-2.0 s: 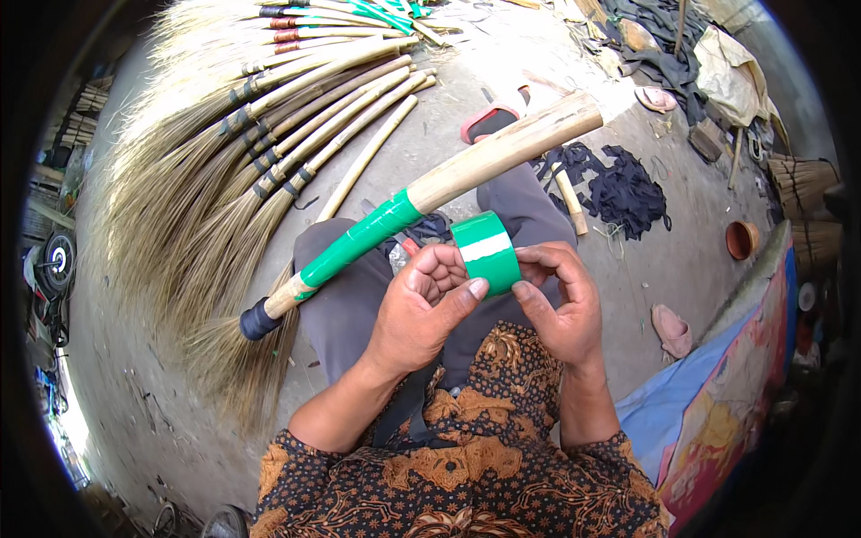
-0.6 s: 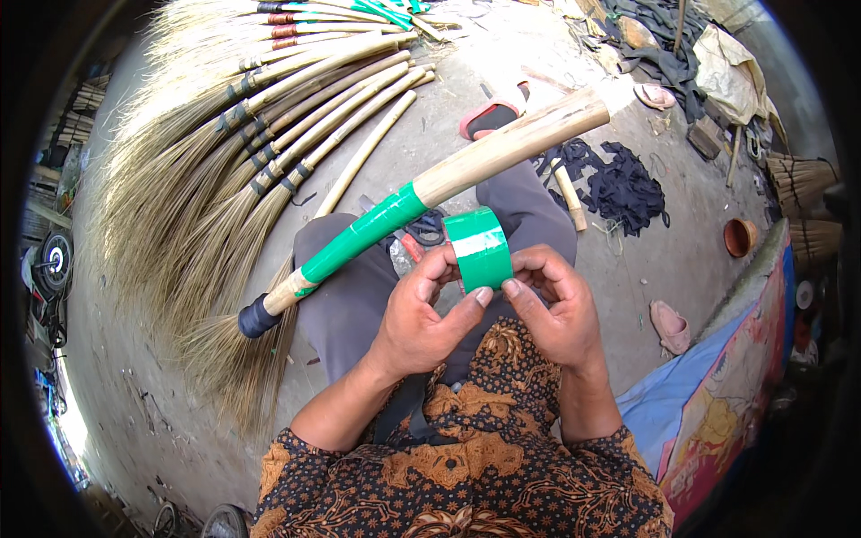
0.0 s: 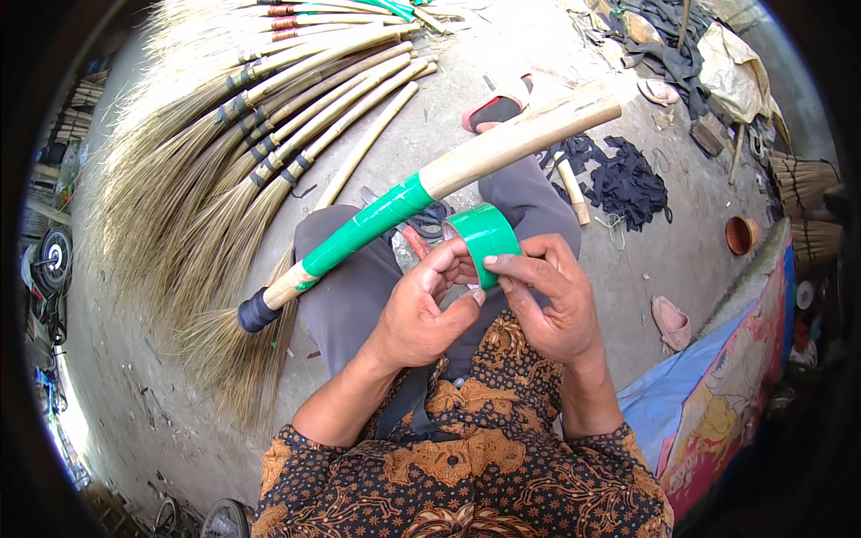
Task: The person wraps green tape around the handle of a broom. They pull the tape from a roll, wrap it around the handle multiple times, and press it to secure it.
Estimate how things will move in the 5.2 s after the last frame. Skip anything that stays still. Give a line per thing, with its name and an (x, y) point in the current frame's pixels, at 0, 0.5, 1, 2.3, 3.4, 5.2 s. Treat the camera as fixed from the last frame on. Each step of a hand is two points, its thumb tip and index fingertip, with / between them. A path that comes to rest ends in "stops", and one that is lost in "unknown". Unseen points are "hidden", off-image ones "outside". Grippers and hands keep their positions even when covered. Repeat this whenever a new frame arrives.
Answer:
green tape roll: (483, 243) (489, 252) (488, 247) (481, 257) (480, 284) (477, 296)
left hand: (479, 299)/(486, 239) (487, 310)/(498, 278) (489, 303)/(494, 274) (476, 287)/(486, 264) (474, 311)/(479, 295) (472, 342)/(483, 305)
right hand: (508, 283)/(497, 261) (520, 269)/(530, 217) (524, 270)/(535, 229) (519, 287)/(524, 251) (521, 303)/(521, 288) (510, 301)/(513, 265)

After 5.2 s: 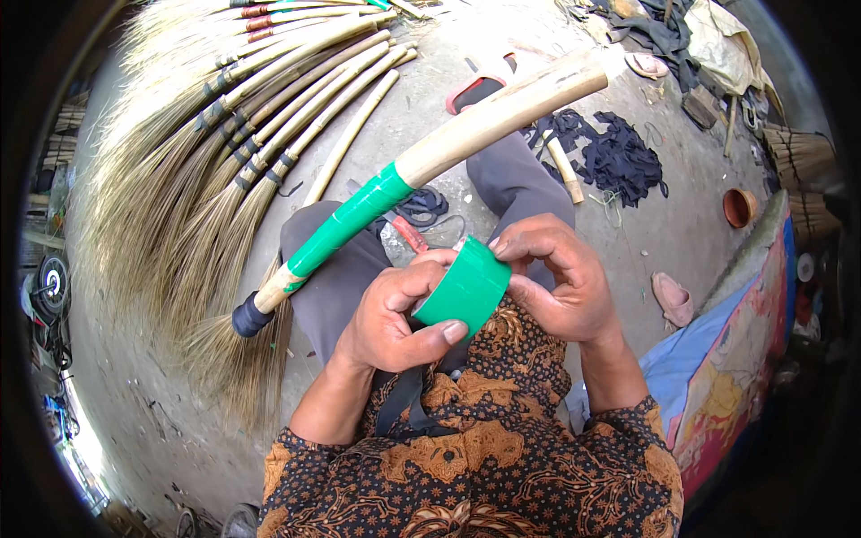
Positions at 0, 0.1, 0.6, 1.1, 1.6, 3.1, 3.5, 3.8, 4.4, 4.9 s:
green tape roll: (464, 288) (467, 279) (464, 285) (459, 282) (458, 283) (456, 288) (457, 289) (456, 283) (462, 258) (464, 274)
left hand: (461, 337)/(471, 297) (463, 319)/(471, 285) (462, 327)/(473, 286) (454, 328)/(467, 293) (455, 337)/(459, 302) (449, 344)/(452, 311) (450, 341)/(446, 311) (454, 338)/(455, 305) (463, 301)/(460, 277) (467, 306)/(457, 288)
right hand: (501, 291)/(499, 254) (500, 287)/(501, 257) (501, 306)/(498, 272) (499, 296)/(502, 273) (499, 294)/(504, 264) (499, 295)/(500, 279) (502, 288)/(503, 273) (501, 275)/(506, 256) (490, 293)/(498, 263) (510, 315)/(495, 309)

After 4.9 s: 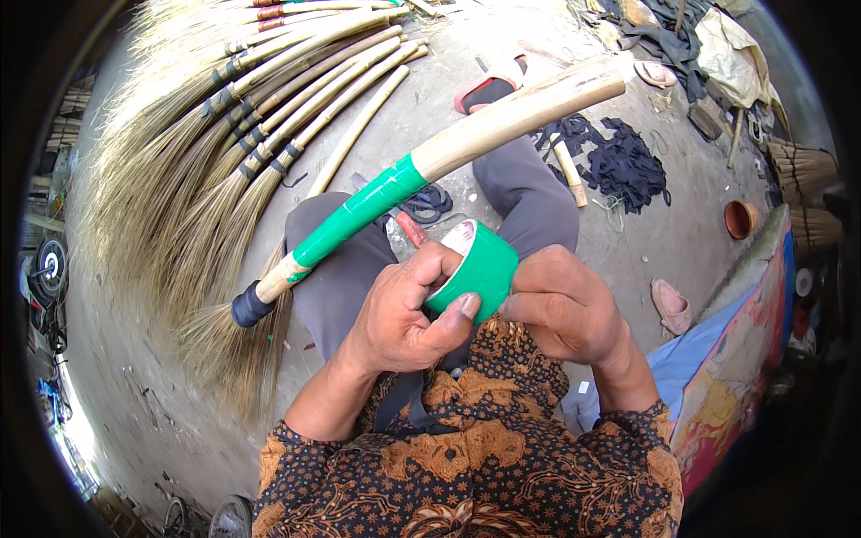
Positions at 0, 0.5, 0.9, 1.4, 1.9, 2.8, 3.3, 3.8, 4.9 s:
green tape roll: (472, 270) (481, 270) (483, 269) (482, 272) (480, 262) (456, 228) (453, 227) (448, 228) (462, 234)
left hand: (474, 303)/(465, 284) (482, 310)/(476, 288) (480, 315)/(474, 291) (480, 312)/(473, 288) (479, 301)/(472, 281) (472, 285)/(492, 255) (479, 277)/(479, 263) (484, 271)/(487, 252) (495, 277)/(503, 257)
right hand: (516, 314)/(503, 307) (517, 325)/(509, 318) (516, 326)/(508, 317) (518, 327)/(508, 321) (520, 314)/(515, 307) (512, 258)/(509, 247) (505, 257)/(504, 239) (517, 251)/(521, 235) (522, 259)/(536, 248)

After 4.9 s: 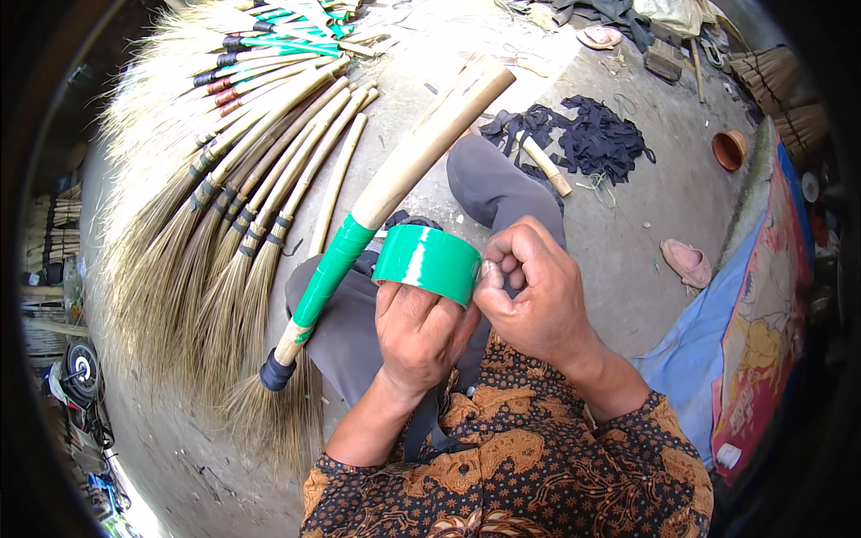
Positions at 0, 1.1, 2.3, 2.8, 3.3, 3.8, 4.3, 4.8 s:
green tape roll: (426, 265) (429, 260) (429, 259) (460, 328) (459, 451) (449, 445) (490, 267) (489, 291)
left hand: (473, 295)/(469, 275) (472, 287)/(467, 268) (465, 299)/(442, 278) (476, 430)/(481, 377) outside outside (448, 370)/(448, 353) (428, 300)/(438, 276)
right hand: (490, 272)/(497, 258) (492, 265)/(495, 250) (489, 268)/(482, 250) (516, 387)/(490, 374) outside outside (515, 280)/(492, 264) (488, 283)/(482, 275)

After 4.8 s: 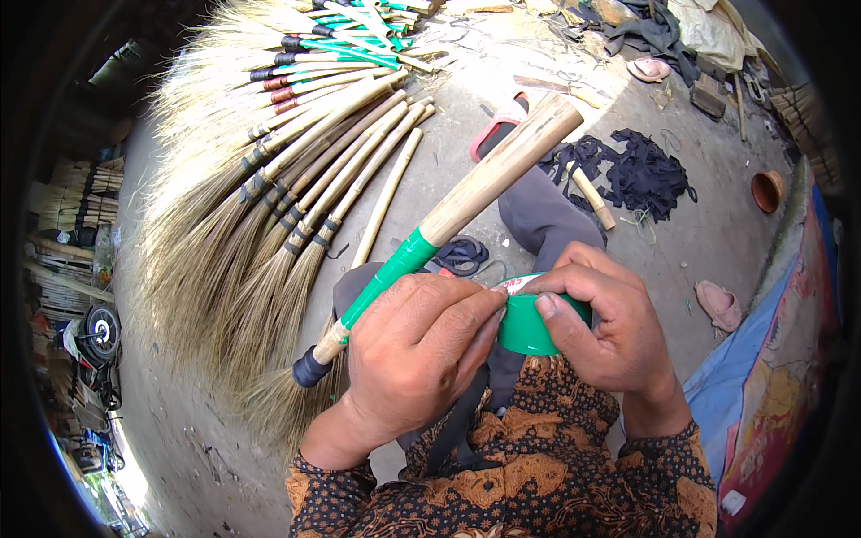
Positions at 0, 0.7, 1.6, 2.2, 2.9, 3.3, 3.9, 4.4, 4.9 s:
green tape roll: (541, 316) (535, 325) (532, 321) (529, 350) (527, 347) (512, 429) (485, 440) (507, 429) (466, 430)
left hand: (481, 319)/(497, 297) (481, 334)/(484, 318) (476, 321)/(494, 297) (495, 329)/(488, 320) (499, 385)/(515, 345) outside outside outside (419, 506)/(435, 475)
right hand: (541, 308)/(535, 300) (530, 311)/(529, 307) (538, 301)/(529, 304) (517, 350)/(518, 349) (582, 319)/(542, 323) outside outside outside (530, 498)/(494, 434)

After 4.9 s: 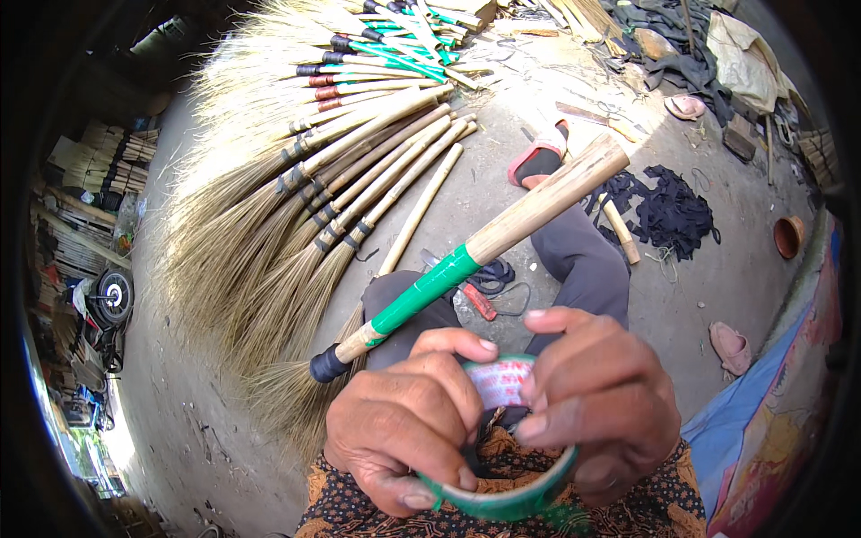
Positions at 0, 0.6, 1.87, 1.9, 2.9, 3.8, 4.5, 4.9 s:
green tape roll: (500, 433) (560, 306) (532, 300) (532, 300) (524, 292) (549, 271) (547, 262) (551, 263)
grass broom with green-taped wooden handle: (439, 280) (439, 280) (445, 275) (445, 274) (459, 278) (473, 256) (491, 252) (494, 252)
left hand: (444, 503)/(462, 475) (529, 347)/(516, 283) (444, 257)/(441, 253) (443, 258)/(441, 253) (468, 296)/(465, 258) (490, 258)/(463, 236) (503, 258)/(468, 252) (502, 261)/(476, 242)
right hand: (555, 498)/(527, 439) (567, 353)/(566, 335) (523, 309)/(545, 305) (523, 309)/(545, 305) (520, 299)/(537, 293) (548, 266)/(557, 269) (544, 256)/(551, 260) (552, 254)/(558, 258)

